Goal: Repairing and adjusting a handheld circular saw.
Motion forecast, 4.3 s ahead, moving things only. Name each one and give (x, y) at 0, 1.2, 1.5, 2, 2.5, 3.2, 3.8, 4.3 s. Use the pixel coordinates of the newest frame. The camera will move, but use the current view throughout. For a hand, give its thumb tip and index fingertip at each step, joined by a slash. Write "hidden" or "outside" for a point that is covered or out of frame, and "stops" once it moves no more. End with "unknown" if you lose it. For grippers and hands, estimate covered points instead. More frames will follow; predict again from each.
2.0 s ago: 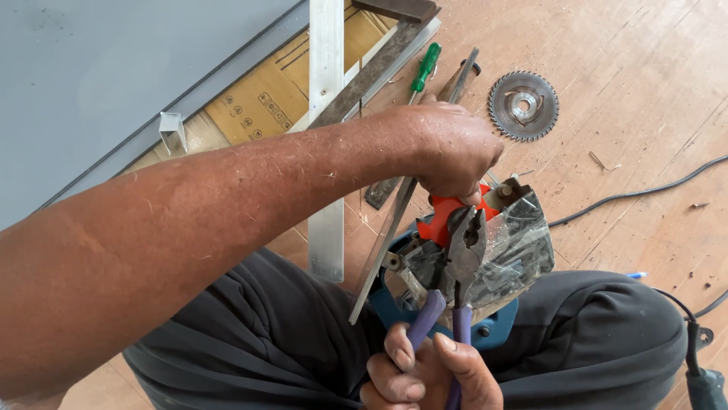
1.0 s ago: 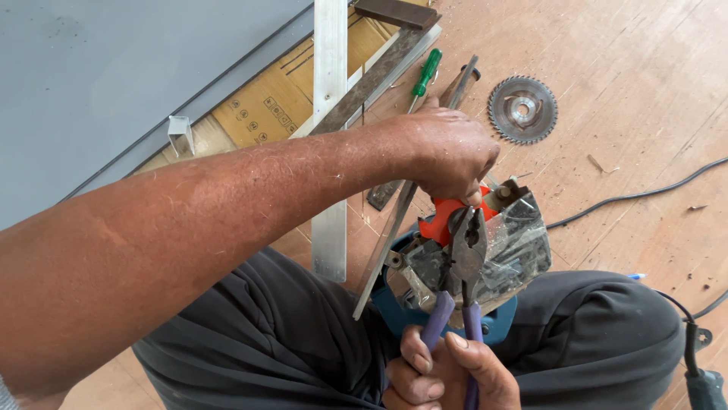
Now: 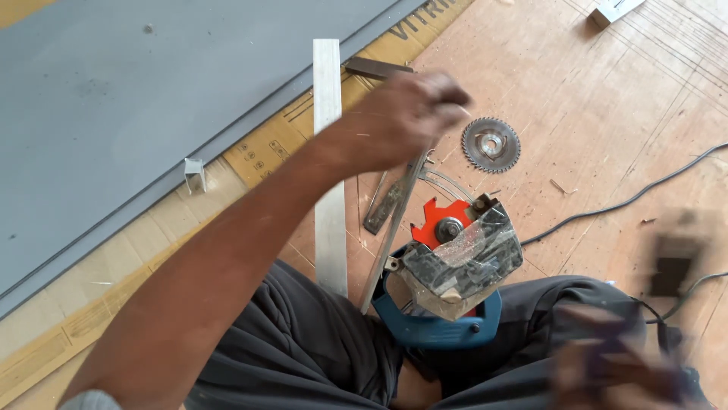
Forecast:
blue handheld circular saw: (449, 264) (456, 251) (456, 246) (471, 223) (550, 190) (607, 172) (593, 164) (533, 182)
green-handled screwdriver: (409, 109) (409, 109) (409, 109) (409, 109) (409, 109) (454, 91) (587, 81) (587, 81)
round silver saw blade: (490, 145) (490, 145) (490, 145) (490, 145) (491, 136) (491, 128) hidden hidden
wooden-handled chisel: (407, 177) (407, 177) (407, 177) (407, 177) (407, 177) (460, 126) (605, 121) (605, 121)
left hand: (459, 135)/(464, 127) (431, 112)/(412, 81) (420, 109)/(407, 77) (399, 113)/(376, 98) (413, 109)/(398, 109) (450, 144)/(436, 124) (446, 82)/(441, 78) (361, 113)/(353, 93)

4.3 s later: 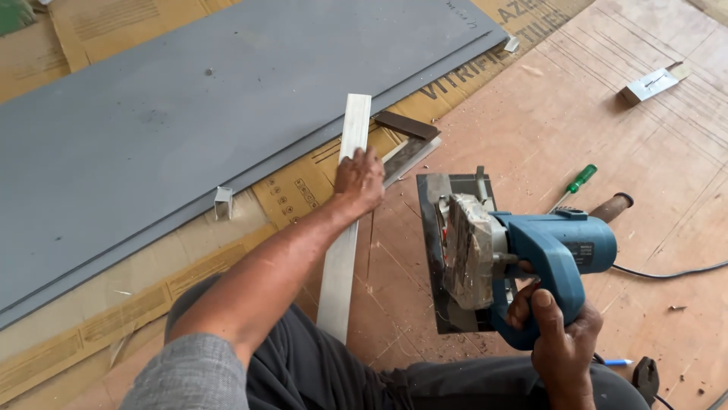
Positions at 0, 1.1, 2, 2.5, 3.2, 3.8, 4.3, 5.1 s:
blue handheld circular saw: (506, 253) (450, 222) (451, 226) (477, 222) (469, 222) (463, 222) (465, 222) (450, 219)
dark metal try square: (398, 157) (349, 102) (307, 155) stops
left hand: (379, 182)/(375, 165) (367, 134)/(331, 115) (430, 149)/(411, 152) (462, 150)/(450, 156) (457, 157)/(440, 157) (449, 159)/(428, 157) (448, 161)/(429, 152) (429, 156)/(414, 149)
right hand: (543, 289)/(528, 278) (496, 242)/(482, 234) (488, 236)/(479, 230) (498, 228)/(490, 224) (491, 234)/(485, 229) (491, 237)/(485, 234) stops

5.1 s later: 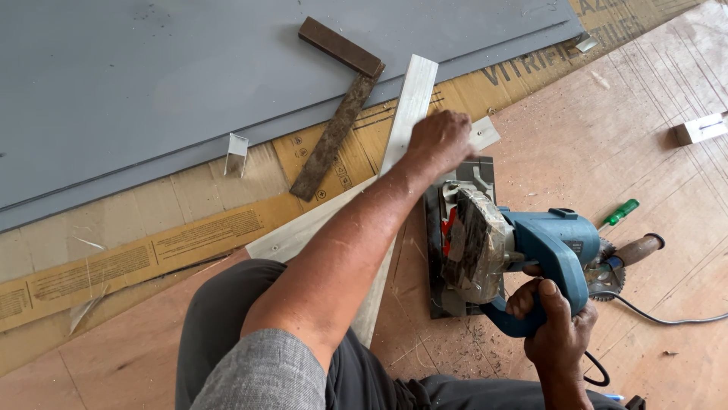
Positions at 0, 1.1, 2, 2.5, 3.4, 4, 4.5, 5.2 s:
blue handheld circular saw: (500, 245) (497, 246) (490, 244) (492, 243) (492, 243) (494, 243) (492, 243) (486, 241)
left hand: (470, 157)/(454, 143) (433, 137)/(432, 138) (432, 137)/(431, 141) stops
right hand: (548, 281)/(530, 269) (547, 280)/(531, 275) (538, 270)/(524, 261) (538, 269)/(524, 263) (539, 268)/(530, 272) (539, 265)/(530, 272) (537, 265)/(528, 272) (532, 265)/(522, 264)

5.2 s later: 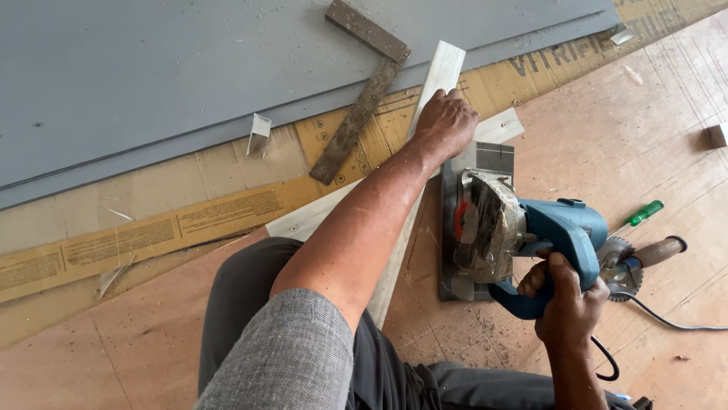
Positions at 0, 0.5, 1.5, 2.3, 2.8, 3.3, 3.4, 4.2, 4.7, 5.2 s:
blue handheld circular saw: (510, 231) (514, 231) (517, 234) (517, 235) (518, 235) (531, 233) (532, 232) (525, 233) stops
left hand: (459, 126)/(459, 133) (455, 130)/(454, 135) (477, 139)/(462, 124) (483, 134)/(467, 122) (483, 132)/(467, 120) (478, 129)/(462, 120) (478, 128)/(461, 120) (496, 122)/(473, 103) (489, 109)/(486, 104) (486, 105)/(486, 106)
right hand: (557, 257)/(545, 256) (559, 263)/(549, 261) (560, 270)/(551, 274) (564, 272)/(553, 276) (567, 275)/(554, 274) (595, 284)/(573, 263) (596, 283)/(574, 261) (586, 281)/(565, 283) (588, 282)/(566, 280) (596, 278)/(564, 262)

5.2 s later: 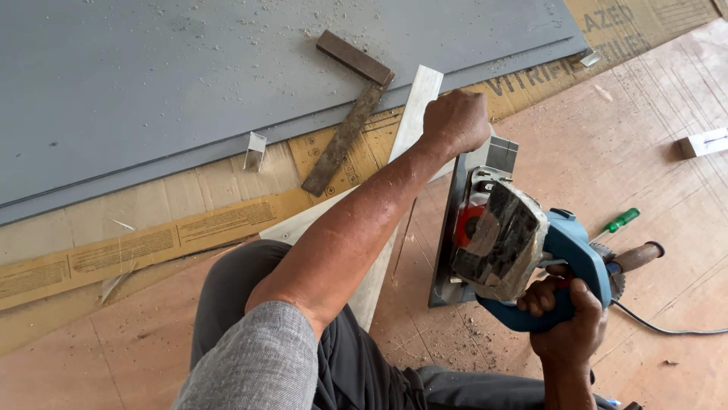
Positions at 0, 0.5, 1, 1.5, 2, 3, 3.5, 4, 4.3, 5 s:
blue handheld circular saw: (512, 243) (521, 242) (540, 245) (549, 258) (545, 260) (556, 269) (557, 272) (554, 272) stops
left hand: (469, 122)/(469, 123) (486, 116)/(482, 110) (538, 111)/(515, 114) (559, 120)/(542, 122) (557, 127)/(534, 124) (570, 134)/(543, 127) (577, 134)/(550, 127) (580, 137)/(553, 127) (587, 138)/(556, 129) (587, 136)/(558, 124)
right hand: (582, 286)/(552, 270) (600, 285)/(566, 275) (614, 291)/(583, 280) (610, 292)/(583, 278) (604, 294)/(579, 265) (610, 299)/(586, 271) (609, 299)/(587, 273) (609, 299)/(586, 273) (608, 299)/(583, 270) (602, 297)/(573, 271)

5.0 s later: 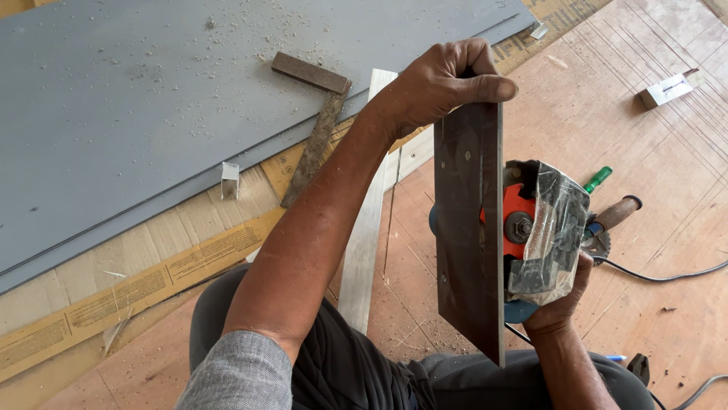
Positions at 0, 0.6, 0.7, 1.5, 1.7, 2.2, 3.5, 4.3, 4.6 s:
blue handheld circular saw: (519, 236) (513, 232) (507, 230) (497, 223) (496, 220) (499, 220) (500, 223) stops
left hand: (510, 96)/(486, 90) (491, 96)/(471, 95) (484, 100)/(467, 100) (475, 98)/(462, 106) (472, 95)/(461, 107) (475, 97)/(467, 105) (480, 103)/(468, 102) stops
right hand: (580, 250)/(548, 231) (573, 250)/(545, 232) (571, 250)/(542, 236) (559, 240)/(530, 235) (556, 240)/(531, 236) (558, 243)/(532, 237) (557, 246)/(534, 244) stops

